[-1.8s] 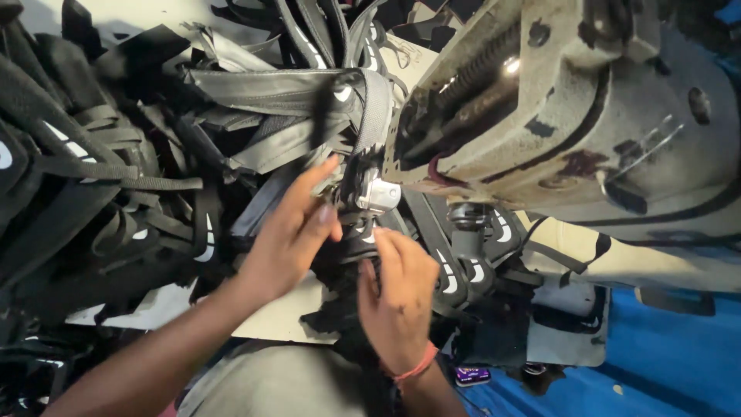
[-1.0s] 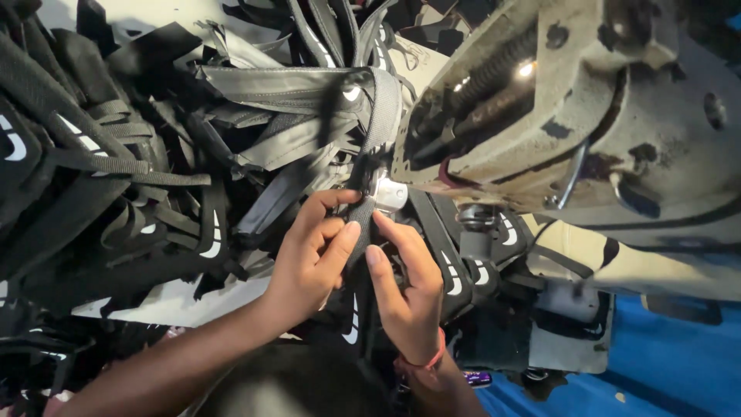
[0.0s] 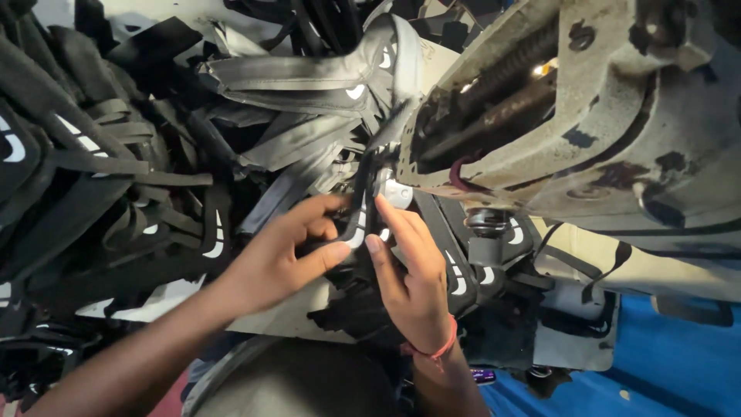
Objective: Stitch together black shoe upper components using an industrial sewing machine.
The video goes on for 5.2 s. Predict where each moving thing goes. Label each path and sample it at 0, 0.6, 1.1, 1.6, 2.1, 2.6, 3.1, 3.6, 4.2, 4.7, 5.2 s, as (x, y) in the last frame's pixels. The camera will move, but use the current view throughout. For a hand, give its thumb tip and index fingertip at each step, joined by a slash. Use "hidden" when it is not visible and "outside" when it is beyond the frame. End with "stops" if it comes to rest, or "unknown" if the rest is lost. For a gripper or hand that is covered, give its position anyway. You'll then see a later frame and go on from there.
black V-shaped strap with white logo: (358, 232) (354, 176) (355, 181) (364, 167) (357, 174) (356, 181) (369, 144) (385, 83) (353, 88) stops
black V-shaped strap with white logo: (459, 284) (459, 284) (459, 284) (459, 284) (459, 284) (459, 284) (459, 284) (459, 284) (403, 335) (358, 314) (350, 297)
left hand: (343, 254)/(349, 206) (355, 194)/(363, 175) (356, 197)/(349, 190) (360, 185)/(355, 166) (354, 199)/(351, 179) (358, 207)/(348, 188) (349, 274)/(342, 232) (351, 192)/(356, 156) (370, 342)/(373, 314) (356, 243)/(352, 196) (356, 211)/(351, 174)
right hand: (372, 239)/(380, 198) (384, 231)/(384, 197) (384, 240)/(389, 195) (627, 294)/(660, 292) (623, 302)/(647, 291) (370, 244)/(384, 200) (374, 240)/(378, 202) (359, 254)/(367, 213) (420, 274)/(436, 239) (374, 265)/(382, 226) (373, 238)/(378, 201)

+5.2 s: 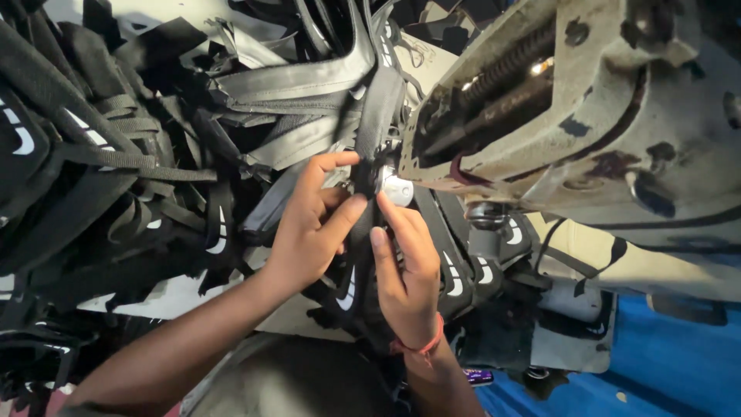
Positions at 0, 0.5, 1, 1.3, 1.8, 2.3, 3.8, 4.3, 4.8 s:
black V-shaped strap with white logo: (352, 290) (362, 240) (369, 186) (361, 179) (361, 174) (371, 160) (368, 151) (377, 101) (375, 63)
black V-shaped strap with white logo: (454, 283) (454, 283) (454, 283) (454, 283) (454, 283) (454, 283) (454, 283) (454, 283) (447, 264)
left hand: (359, 206)/(353, 171) (344, 260)/(348, 219) (354, 189)/(365, 160) (358, 193)/(366, 171) (358, 188)/(346, 175) (364, 183)/(365, 157) (354, 263)/(346, 217) (363, 203)/(362, 162) (368, 262)/(372, 244)
right hand: (376, 233)/(380, 197) (376, 236)/(382, 197) (382, 230)/(382, 201) (387, 229)/(386, 194) (396, 244)/(399, 205) (618, 287)/(653, 283) (376, 235)/(382, 201) (375, 235)/(382, 198) (444, 257)/(453, 227)

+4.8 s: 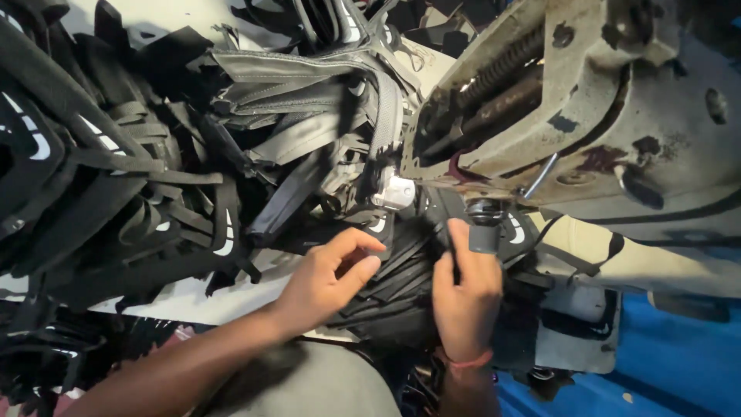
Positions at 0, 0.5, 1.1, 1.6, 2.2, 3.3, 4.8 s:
black V-shaped strap with white logo: (449, 261) (364, 301) (357, 284) (364, 224) (367, 170) (368, 168) (350, 108)
left hand: (371, 259)/(375, 241) (365, 238)/(358, 189) (358, 215)/(351, 170) (350, 245)/(355, 196) (358, 187)/(365, 170) (359, 189)/(356, 175) (329, 270)/(337, 217)
right hand: (445, 254)/(454, 225) (383, 258)/(391, 222) (379, 228)/(381, 194) (380, 228)/(385, 194) (389, 226)/(389, 191) (591, 286)/(626, 283) unknown

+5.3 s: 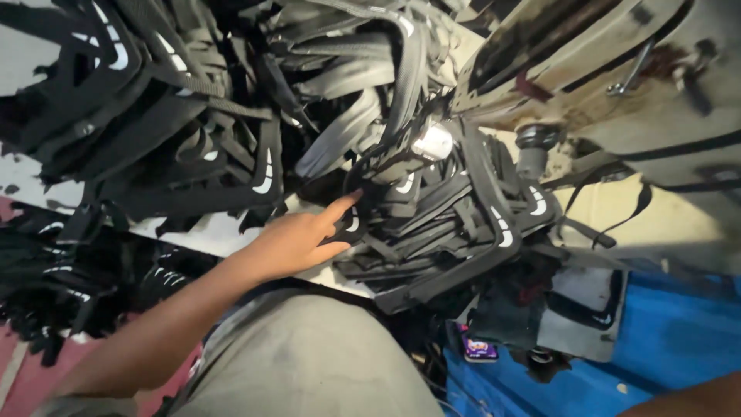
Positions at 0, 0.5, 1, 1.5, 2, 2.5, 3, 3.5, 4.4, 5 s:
black V-shaped strap with white logo: (352, 222) (352, 247) (338, 253) (337, 283) (320, 255) stops
silver bobbin cover plate: (435, 141) (435, 141) (435, 141) (435, 141) (435, 141) (430, 143) (443, 151) (461, 151) hidden hidden
left hand: (345, 249)/(356, 196) (335, 278)/(353, 220) (328, 280)/(340, 235) (310, 307)/(333, 255) (317, 255)/(327, 234) (320, 248)/(321, 231) (320, 245)/(322, 230) (319, 238)/(321, 226) (400, 202)/(406, 185) (415, 169)/(408, 160)

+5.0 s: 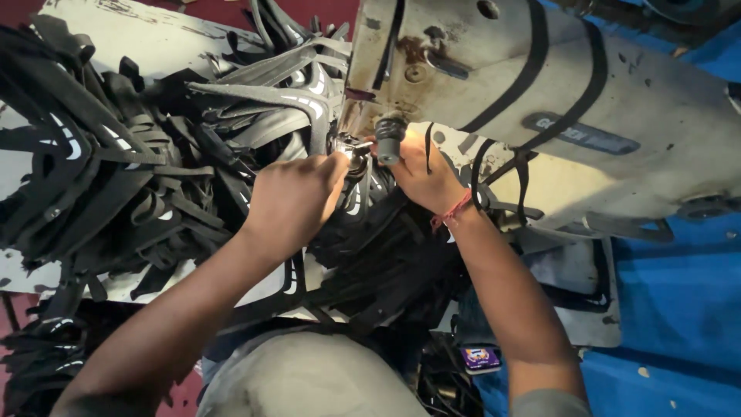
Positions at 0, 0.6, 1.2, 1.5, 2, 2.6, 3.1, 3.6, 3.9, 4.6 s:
small metal bobbin: (351, 156) (352, 158) (372, 177) (371, 259) (352, 251) (358, 253) (430, 254) hidden hidden hidden
left hand: (339, 177)/(331, 171) (325, 179)/(327, 176) (351, 188)/(357, 164) (371, 266)/(366, 250) (355, 257)/(347, 245) (366, 254)/(364, 255) (425, 232)/(433, 252) (376, 267)/(394, 268) (365, 274)/(388, 270) (371, 278)/(395, 268)
right hand: (387, 154)/(379, 144) (383, 144)/(376, 144) (413, 202)/(412, 187) (570, 247)/(570, 243) (600, 211)/(598, 200) (645, 262)/(630, 252) (423, 258)/(438, 236) (593, 219)/(603, 212) (592, 223)/(601, 215) (565, 227)/(573, 216)

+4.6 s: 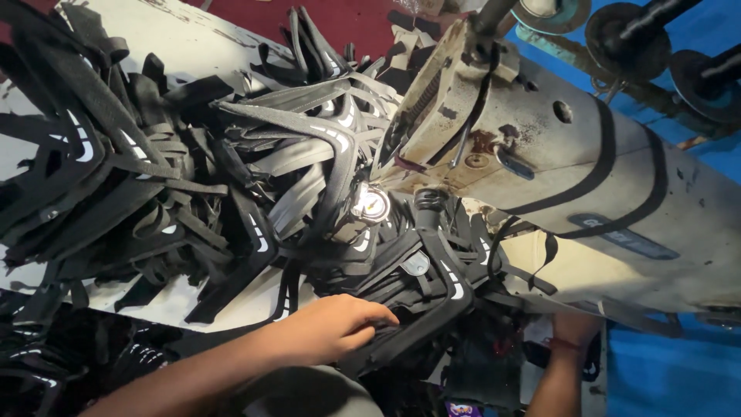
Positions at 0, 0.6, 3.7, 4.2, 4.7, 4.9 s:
left hand: (371, 330)/(396, 322) (360, 390)/(381, 398) (308, 341)/(305, 341) (309, 318)/(313, 313) (263, 303)/(268, 287) (278, 324)/(288, 309)
right hand: (560, 288)/(570, 279) (552, 390)/(553, 380) unknown

